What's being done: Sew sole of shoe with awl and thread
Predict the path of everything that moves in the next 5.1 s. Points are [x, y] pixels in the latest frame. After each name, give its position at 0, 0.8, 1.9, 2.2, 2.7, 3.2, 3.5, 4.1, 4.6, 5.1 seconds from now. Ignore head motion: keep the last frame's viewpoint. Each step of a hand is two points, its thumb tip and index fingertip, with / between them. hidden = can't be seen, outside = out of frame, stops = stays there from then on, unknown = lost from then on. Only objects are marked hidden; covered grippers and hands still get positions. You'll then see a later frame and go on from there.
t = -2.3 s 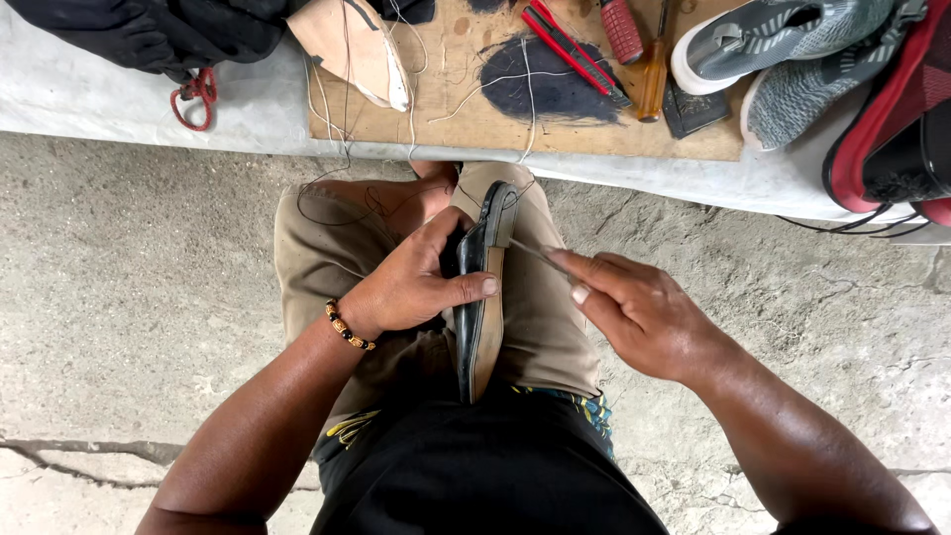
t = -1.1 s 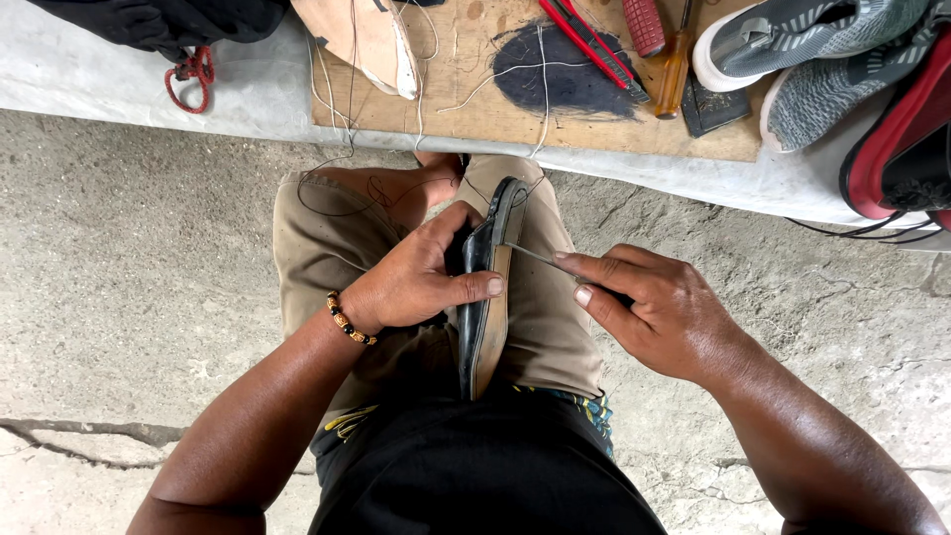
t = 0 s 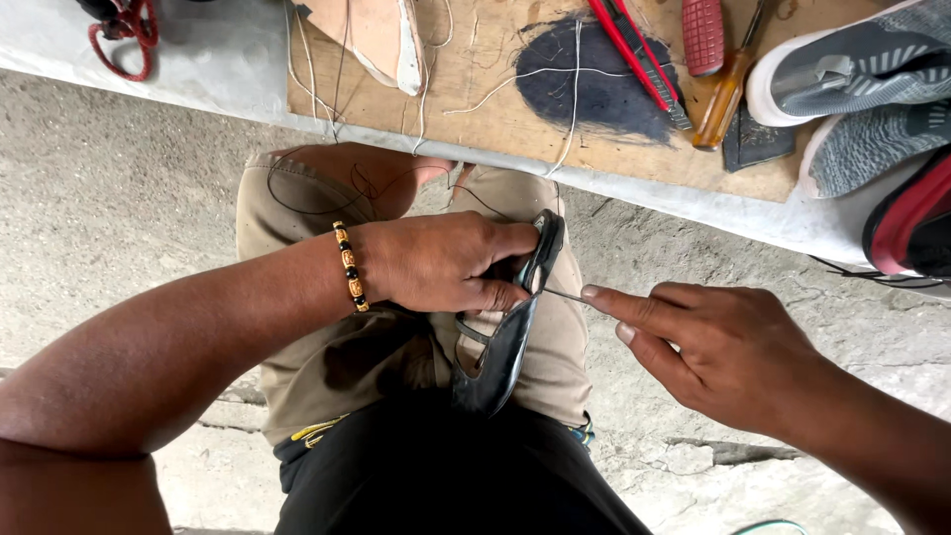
wooden-handled awl: [606, 309] [601, 318] [587, 315] [588, 316] [582, 316] [580, 316] [582, 307] [608, 312] [588, 318] [592, 311]
left hand: [520, 303]/[505, 274] [517, 306]/[501, 271] [516, 305]/[500, 273] [513, 303]/[502, 271] [512, 305]/[504, 272] [512, 304]/[502, 273] [512, 301]/[499, 269] [536, 305]/[529, 272] [517, 305]/[509, 273] [522, 299]/[508, 270]
right hand: [635, 332]/[589, 293] [610, 325]/[561, 300] [600, 334]/[560, 293] [596, 323]/[550, 296] [592, 329]/[552, 296] [591, 331]/[552, 290] [591, 317]/[547, 292] [626, 332]/[594, 291] [597, 332]/[559, 293] [601, 326]/[564, 282]

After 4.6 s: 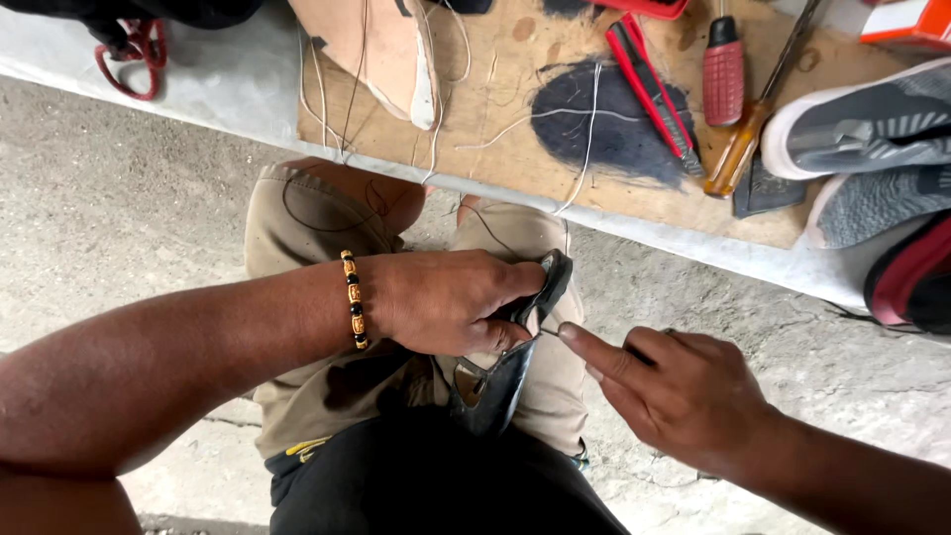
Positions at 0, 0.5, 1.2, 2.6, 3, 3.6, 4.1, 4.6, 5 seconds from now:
black leather strap shoe: [510, 351] [516, 346] [506, 388] [483, 360] [480, 368] [483, 366] [482, 367] [494, 365] [502, 352]
wooden-handled awl: [594, 357] [599, 349] [571, 308] outside [556, 73] stops
red-handled stitching awl: [722, 73] [722, 73] [722, 73] [722, 73] [730, 24] [602, 350] [595, 338] [620, 343] [618, 327]
left hand: [525, 342]/[518, 307] [530, 337]/[518, 305] [553, 371]/[560, 260] [503, 329]/[485, 282] [503, 344]/[478, 313] [503, 343]/[485, 278] [505, 344]/[489, 276] [498, 307]/[513, 283] [530, 313]/[524, 263]
right hand: [603, 372]/[569, 333] [607, 366]/[573, 320] [550, 319]/[570, 346] outside [701, 14]/outside [568, 345]/[577, 303] [560, 330]/[570, 294] [593, 334]/[590, 308] [594, 319]/[592, 306]

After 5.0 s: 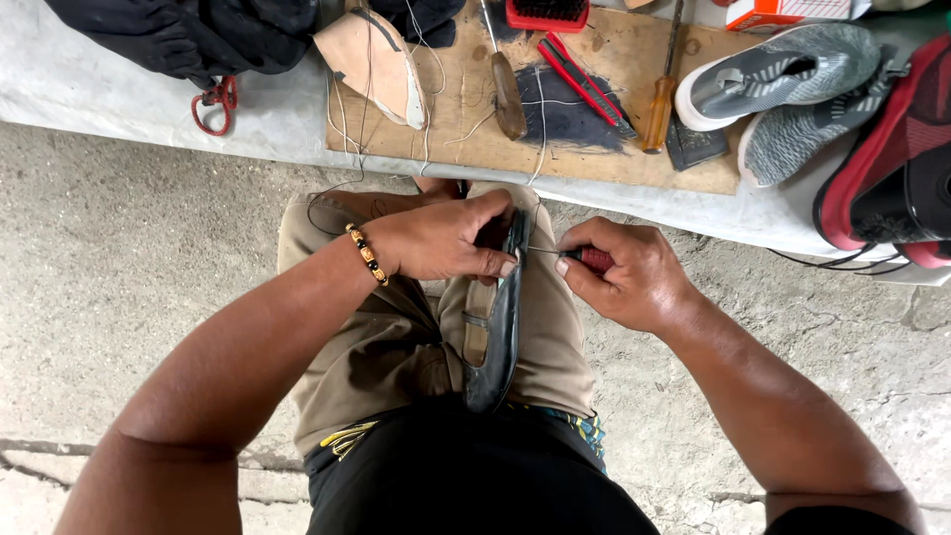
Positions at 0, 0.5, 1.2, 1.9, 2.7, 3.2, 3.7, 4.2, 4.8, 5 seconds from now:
red-handled stitching awl: [587, 257] [569, 244] [560, 248] [544, 239] [544, 242] [540, 243] [571, 251] [554, 280] [546, 261] [544, 259]
black sewing thread: [349, 223] [349, 223] [349, 223] [368, 227] [368, 225] [371, 222] [370, 224] [359, 226] stops
left hand: [517, 266]/[508, 234] [510, 259]/[519, 208] [514, 260]/[524, 211] [484, 239]/[487, 226] [499, 244]/[507, 229] [499, 258]/[508, 247] [502, 256]/[511, 245] [508, 271]/[511, 195] [474, 229]/[494, 210] [449, 249]/[489, 215]
right hand: [569, 260]/[564, 247] [546, 254]/[543, 242] [532, 258]/[535, 246] [549, 235]/[544, 242] [545, 245]/[538, 242] [536, 246]/[549, 270] [533, 243]/[565, 266] [548, 233]/[537, 249] [492, 263]/[526, 251] [491, 263]/[525, 253]

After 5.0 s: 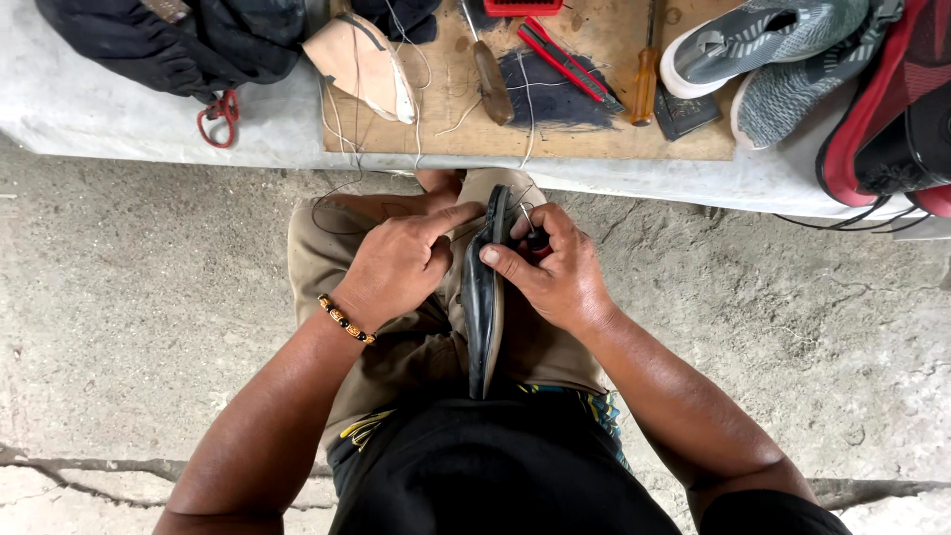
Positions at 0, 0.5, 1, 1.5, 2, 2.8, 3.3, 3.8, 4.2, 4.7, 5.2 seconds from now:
red-handled stitching awl: [536, 239] [550, 279] [559, 251] [554, 221] [559, 226] [783, 212] [612, 211] [553, 233] [551, 239] [549, 235] [541, 233]
black sewing thread: [360, 227] [365, 226] [523, 215] [522, 210] [523, 216] [564, 196] [566, 201] [517, 222] [511, 231] [515, 222] [508, 222]
left hand: [446, 239]/[482, 203] [487, 237]/[481, 193] [489, 239]/[482, 200] [504, 251]/[482, 201] [505, 250]/[485, 212] [495, 255]/[480, 199] [494, 250]/[476, 202] [474, 217]/[483, 205] [447, 250]/[462, 255] [483, 223]/[481, 202] [463, 207]/[461, 228]
right hand: [487, 249]/[521, 237] [535, 285]/[531, 295] [549, 247]/[540, 236] [539, 219]/[534, 203] [549, 227]/[539, 214] [875, 133]/[797, 143] [592, 202]/[585, 190] [521, 230]/[522, 224] [525, 236]/[524, 234] [525, 243]/[523, 239] [517, 235]/[516, 233]

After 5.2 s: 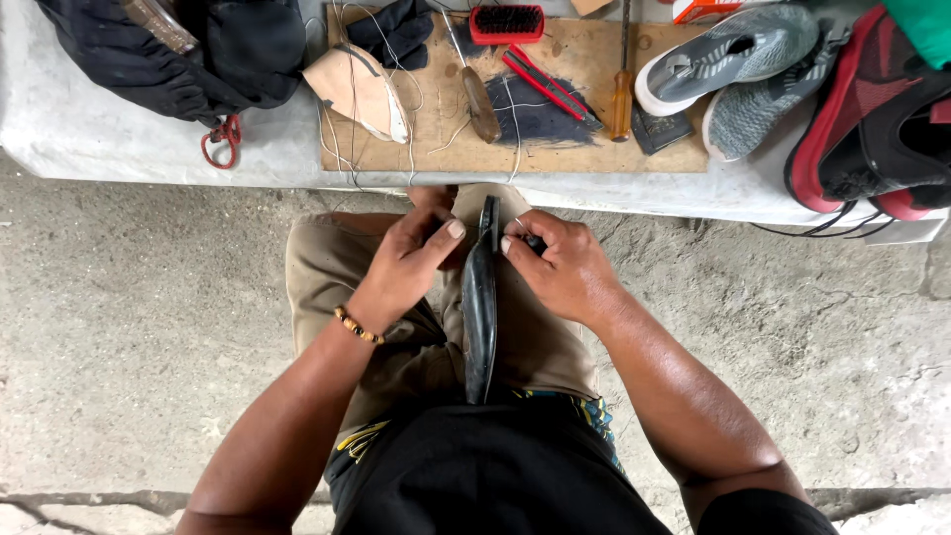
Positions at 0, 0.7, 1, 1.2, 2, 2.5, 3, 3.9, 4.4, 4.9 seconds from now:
black leather strap shoe: [480, 299] [492, 325] [494, 323] [494, 323] [503, 318] stops
red-handled stitching awl: [533, 242] [568, 266] [562, 276] [570, 278] [580, 266] [574, 258] [561, 255] [540, 252] stops
black sewing thread: [502, 232] [528, 252] [528, 252] [528, 252] [528, 252] [528, 252] [528, 252] [471, 297] [493, 264] [495, 255]
left hand: [459, 218]/[457, 239] [489, 281]/[458, 258] [502, 279]/[487, 243] [503, 284]/[487, 247] [509, 274]/[504, 253] [517, 282]/[513, 255] [516, 284]/[521, 243] [472, 267]/[485, 261] [483, 277]/[496, 264] [494, 280]/[502, 270]
right hand: [511, 244]/[509, 242] [549, 275]/[544, 250] [562, 281]/[542, 255] [544, 283]/[547, 257] [560, 272]/[558, 257] [557, 269]/[557, 257] [544, 265]/[540, 255] [535, 252]/[540, 265] [532, 255]/[546, 277] [532, 254]/[558, 280]

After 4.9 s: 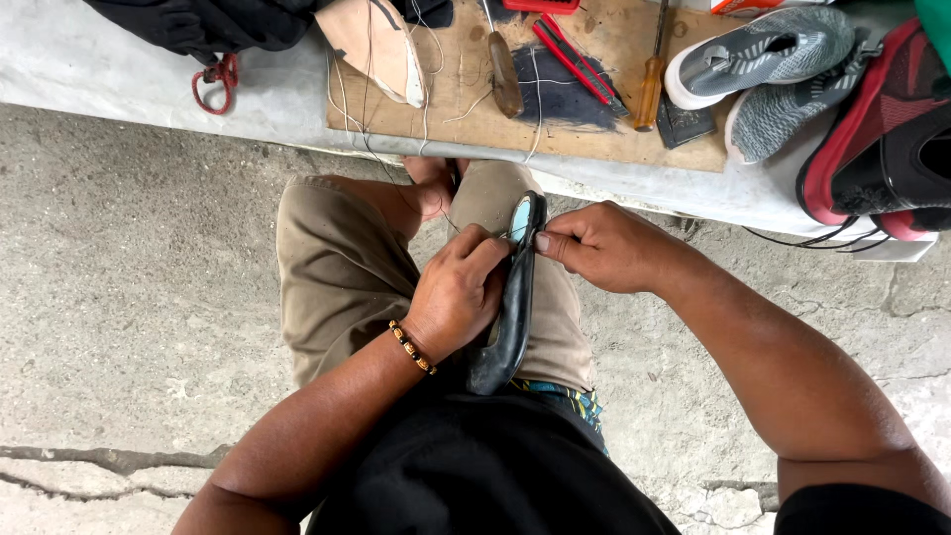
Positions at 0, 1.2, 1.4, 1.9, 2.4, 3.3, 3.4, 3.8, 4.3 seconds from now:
black leather strap shoe: [510, 297] [490, 294] [489, 292] stops
red-handled stitching awl: [550, 235] [541, 250] [536, 253] [556, 241] [572, 244] [599, 228] [571, 234] [644, 235] [561, 239]
black sewing thread: [505, 235] [463, 191] [418, 187] [455, 206] [523, 229] [546, 227] [525, 218] [569, 210] [517, 226]
left hand: [501, 261]/[511, 251] [489, 221]/[503, 175] [356, 167]/[366, 128] [494, 242]/[493, 176] [498, 245]/[495, 181] [488, 242]/[489, 184] [490, 245]/[489, 185] [489, 245]/[488, 185] [477, 222]/[485, 206]
right hand: [543, 238]/[567, 266] [481, 259]/[520, 248] [483, 257]/[516, 249] [540, 245]/[538, 225] [550, 242]/[543, 220] [575, 220]/[570, 204] [546, 232]/[535, 200] [636, 237]/[642, 195] [531, 240]/[532, 234]

